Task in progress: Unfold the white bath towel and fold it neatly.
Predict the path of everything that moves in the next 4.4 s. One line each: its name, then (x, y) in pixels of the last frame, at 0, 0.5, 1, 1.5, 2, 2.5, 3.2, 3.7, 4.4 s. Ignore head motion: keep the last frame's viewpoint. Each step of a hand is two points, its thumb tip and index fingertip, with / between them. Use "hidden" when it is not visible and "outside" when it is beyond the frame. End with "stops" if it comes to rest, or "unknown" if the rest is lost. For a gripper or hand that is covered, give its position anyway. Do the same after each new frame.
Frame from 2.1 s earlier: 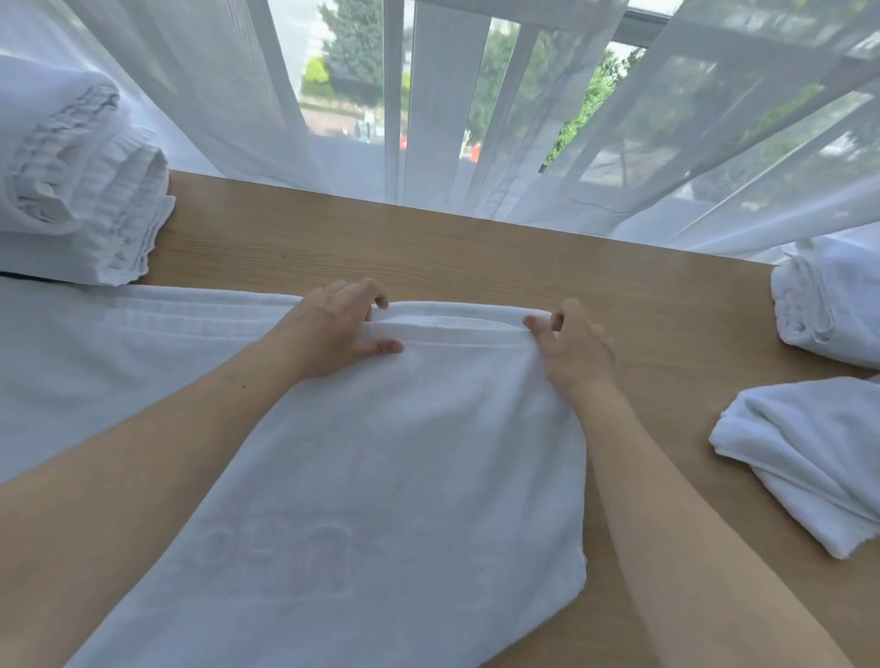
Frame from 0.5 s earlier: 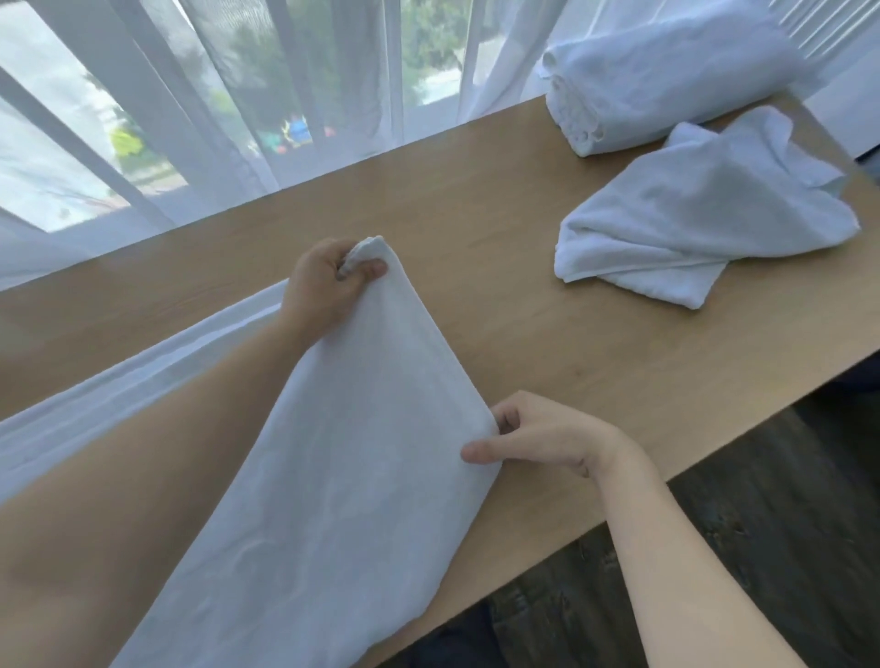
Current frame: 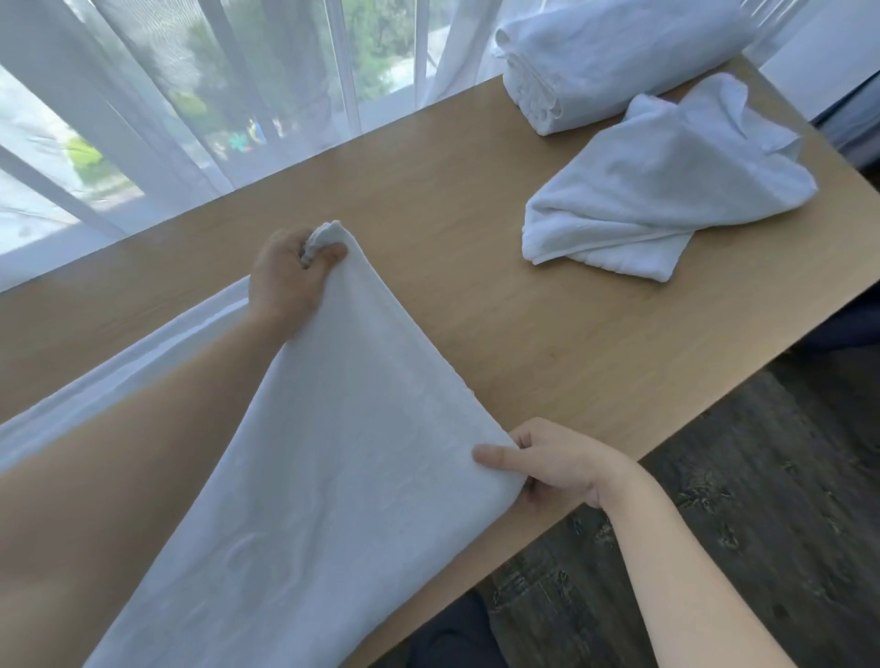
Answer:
large white bath towel: (254, 537) (303, 460) (409, 364) (418, 269) (418, 269) (418, 269) (427, 368) (462, 301) (386, 389)
small crumpled white towel: (667, 179) (667, 179) (667, 179) (653, 189) (764, 25) (651, 28) (655, 51) stops
left hand: (337, 244)/(324, 262) (368, 210)/(350, 232) (462, 179)/(461, 190) (486, 254)/(460, 215) (487, 251)/(462, 213) (485, 244)/(463, 210) (504, 204)/(467, 193) (576, 267)/(571, 225) (490, 339)/(462, 284)
right hand: (469, 450)/(489, 482) (510, 369)/(559, 409) (612, 307)/(627, 281) (621, 173)/(691, 127) (839, 9)/outside (658, 53)/(681, 24) (565, 279)/(589, 311) (589, 297)/(598, 260) (591, 236)/(612, 201)

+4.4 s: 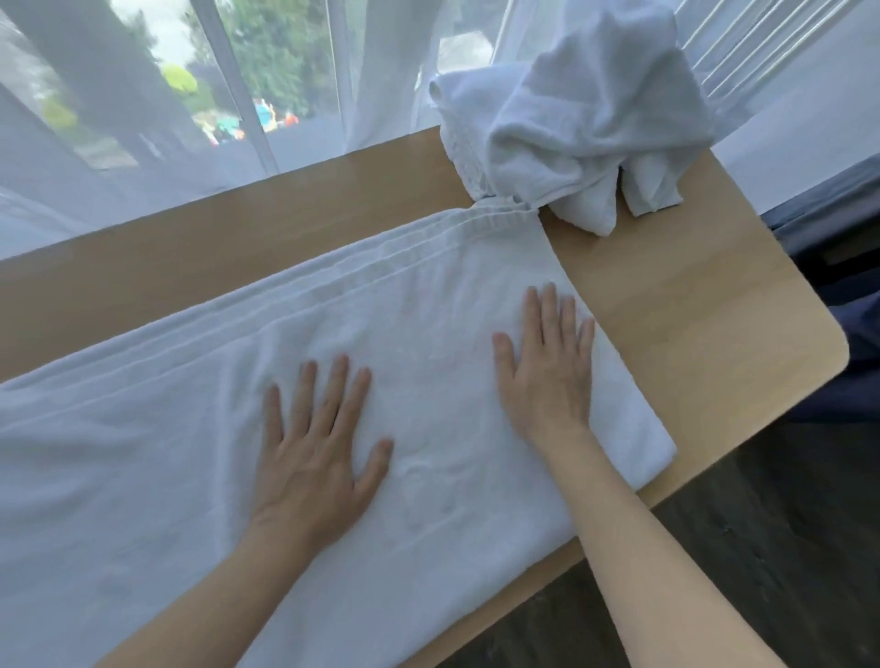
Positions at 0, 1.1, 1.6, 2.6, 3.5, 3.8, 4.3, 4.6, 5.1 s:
left hand: (381, 439)/(358, 369) (376, 419)/(359, 356) (403, 511)/(367, 437) (392, 503)/(352, 438) (389, 504)/(356, 439) (388, 504)/(357, 441) (296, 548)/(282, 485) (212, 528)/(182, 455) (215, 374)/(196, 317)
right hand: (507, 330)/(538, 288) (554, 360)/(598, 327) (457, 439)/(478, 379) (487, 492)/(462, 434) (491, 267)/(509, 222) (430, 394)/(436, 329) (341, 524)/(344, 464) (273, 546)/(298, 471) (280, 540)/(304, 465)

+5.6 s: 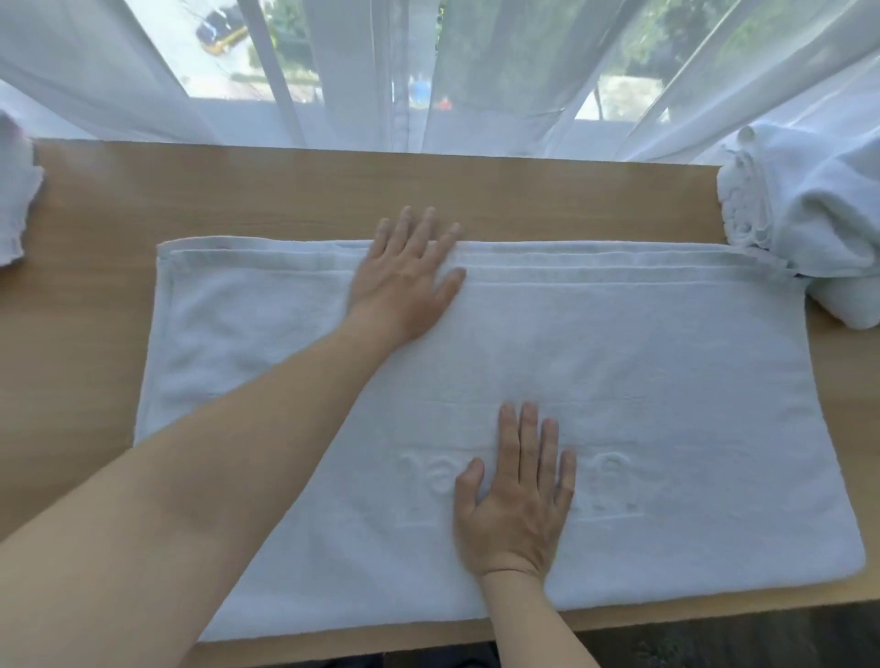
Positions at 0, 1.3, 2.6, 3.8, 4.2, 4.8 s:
large white bath towel: (481, 399) (481, 399) (481, 399) (516, 402) (528, 394) (513, 387)
left hand: (454, 268)/(449, 224) (239, 486)/(200, 424) (280, 305)/(241, 255) (561, 270)/(547, 269) (545, 252)/(535, 255) (522, 254)/(499, 243)
right hand: (482, 462)/(519, 408) (481, 460)/(514, 406) (478, 462)/(513, 407) (691, 269)/(686, 270) (685, 247)/(682, 247) (706, 234)/(715, 236)

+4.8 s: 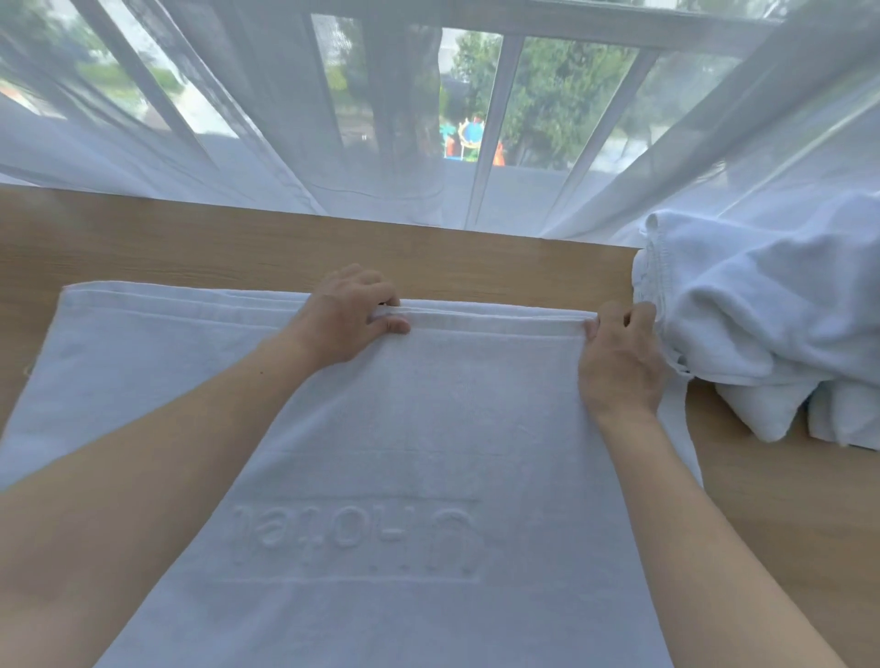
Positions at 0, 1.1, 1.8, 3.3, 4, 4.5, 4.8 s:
large white bath towel: (357, 461) (303, 487) (303, 487) (378, 545) (232, 524) (95, 511) (52, 492)
left hand: (403, 324)/(387, 310) (430, 499)/(429, 433) (417, 552)/(415, 475) (677, 531)/(638, 493) (442, 399)/(410, 391) (71, 325)/(64, 310) outside/(15, 287)
right hand: (600, 321)/(615, 323) (496, 463)/(529, 416) (500, 488)/(529, 454) (659, 595)/(657, 614) (343, 638)/(364, 589) outside outside

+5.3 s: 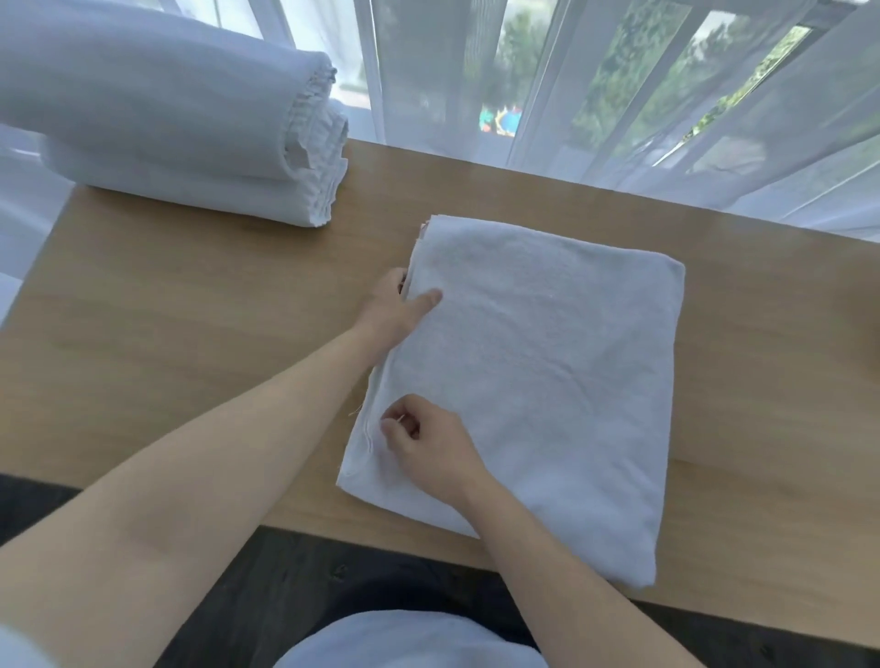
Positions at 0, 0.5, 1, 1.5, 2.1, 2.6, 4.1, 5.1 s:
large white bath towel: (529, 379) (532, 369) (520, 379) (546, 366) (538, 353) (536, 335) stops
left hand: (443, 287)/(426, 283) (409, 432)/(365, 392) (399, 460)/(329, 463) (398, 321)/(351, 295) (422, 347)/(410, 351) (507, 381)/(493, 336) (519, 354)/(516, 306) (519, 355)/(517, 308)
right hand: (386, 418)/(384, 428) (450, 429)/(440, 395) (519, 433)/(494, 398) (487, 437)/(485, 386) (424, 407)/(450, 357) (530, 385)/(539, 340) (645, 241)/(654, 232) (587, 339)/(607, 306)

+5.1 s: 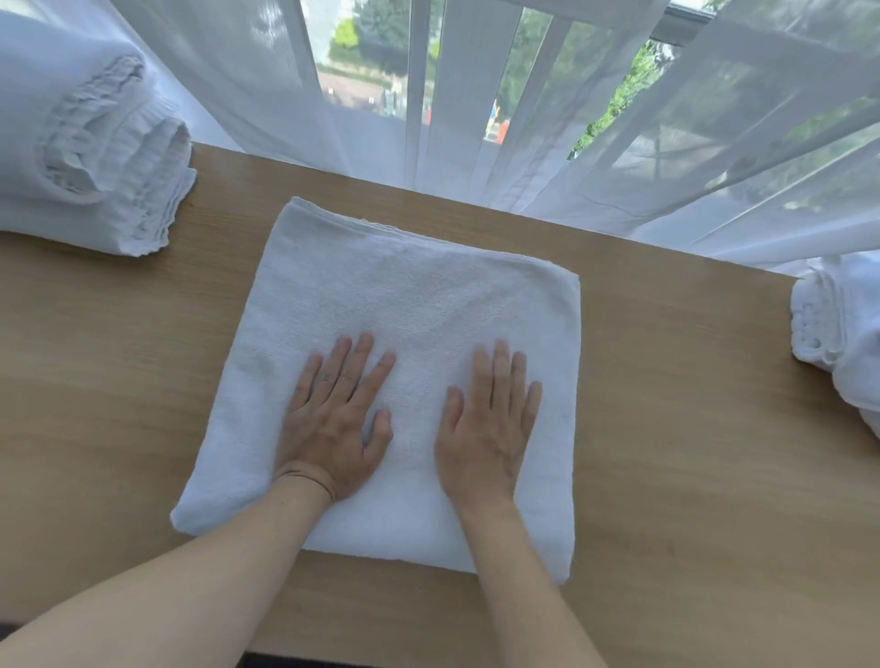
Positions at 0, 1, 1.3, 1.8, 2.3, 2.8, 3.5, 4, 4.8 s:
large white bath towel: (406, 386) (406, 386) (406, 386) (406, 386) (406, 386) (406, 386) (406, 386) (406, 386) (376, 394)
left hand: (381, 410)/(384, 353) (403, 443)/(415, 388) (335, 432)/(332, 369) (322, 330)/(323, 272) (372, 338)/(370, 276) (370, 299)/(362, 243) (360, 508)/(389, 442) (288, 549)/(309, 469) (207, 509)/(203, 443)
right hand: (458, 391)/(484, 352) (444, 413)/(474, 368) (443, 413)/(472, 369) (443, 415)/(475, 370) (441, 415)/(474, 369) (440, 414)/(472, 369) (522, 493)/(562, 460) (458, 520)/(485, 466) (398, 530)/(406, 486)

